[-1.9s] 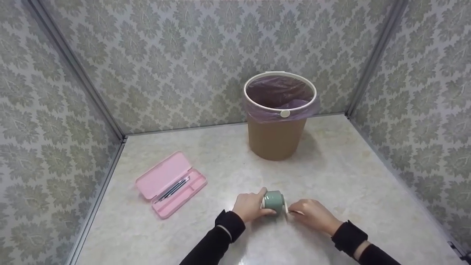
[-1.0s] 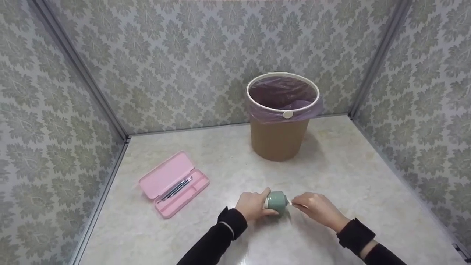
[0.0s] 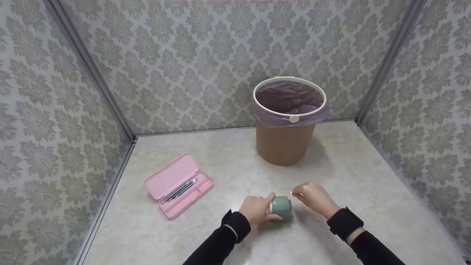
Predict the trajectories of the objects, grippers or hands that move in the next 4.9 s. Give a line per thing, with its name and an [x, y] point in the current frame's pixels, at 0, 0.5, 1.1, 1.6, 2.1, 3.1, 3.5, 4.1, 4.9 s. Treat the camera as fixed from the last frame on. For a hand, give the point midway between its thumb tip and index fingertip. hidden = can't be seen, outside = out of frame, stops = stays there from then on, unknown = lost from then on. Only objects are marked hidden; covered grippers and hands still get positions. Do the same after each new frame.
right hand: [290, 194] [288, 195] [285, 196] [287, 200] [288, 206] [288, 216] [290, 218] [292, 217] [294, 212]

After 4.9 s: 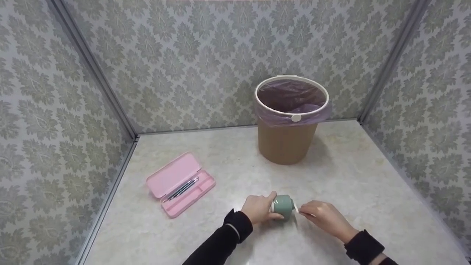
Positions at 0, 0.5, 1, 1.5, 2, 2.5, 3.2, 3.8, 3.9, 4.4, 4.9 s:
right hand: [296, 211] [293, 198] [292, 193] [289, 191] [289, 195] [293, 210] [291, 214] [293, 215] [293, 215] [296, 208] [293, 193]

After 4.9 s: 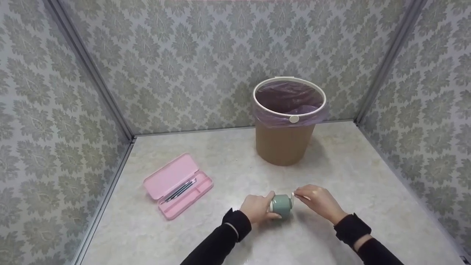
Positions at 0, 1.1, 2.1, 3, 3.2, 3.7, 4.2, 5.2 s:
right hand: [291, 194] [289, 205] [289, 216] [294, 207] [293, 200] [289, 191] [286, 197] [288, 214]

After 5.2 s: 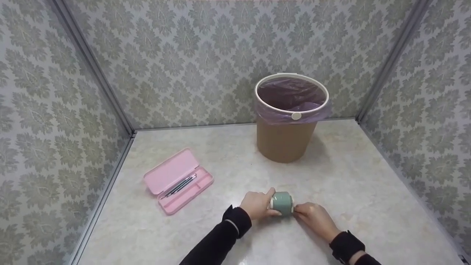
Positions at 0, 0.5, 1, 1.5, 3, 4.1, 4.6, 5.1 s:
right hand: [288, 211] [293, 212] [293, 201] [290, 189] [289, 210] [293, 213] [294, 204] [290, 189]

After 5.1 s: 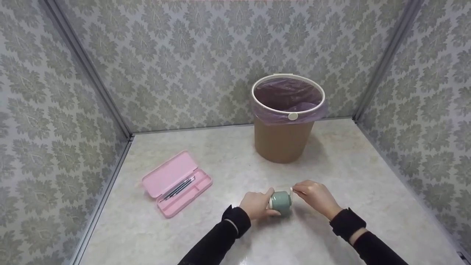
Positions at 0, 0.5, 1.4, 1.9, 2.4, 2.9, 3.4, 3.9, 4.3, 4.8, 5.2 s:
right hand: [289, 189] [287, 188] [290, 207] [289, 210] [291, 212] [293, 209] [291, 191] [287, 189] [286, 195] [288, 205] [288, 211]

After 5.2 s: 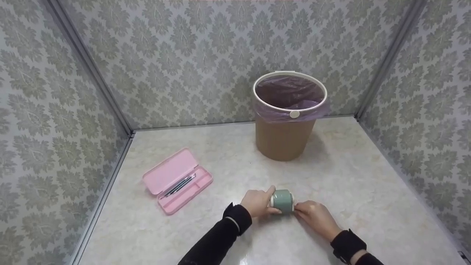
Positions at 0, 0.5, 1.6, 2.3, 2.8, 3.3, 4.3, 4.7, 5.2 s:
right hand: [289, 209] [293, 209] [288, 185] [289, 197] [289, 207] [292, 209] [291, 188] [288, 185] [286, 189]

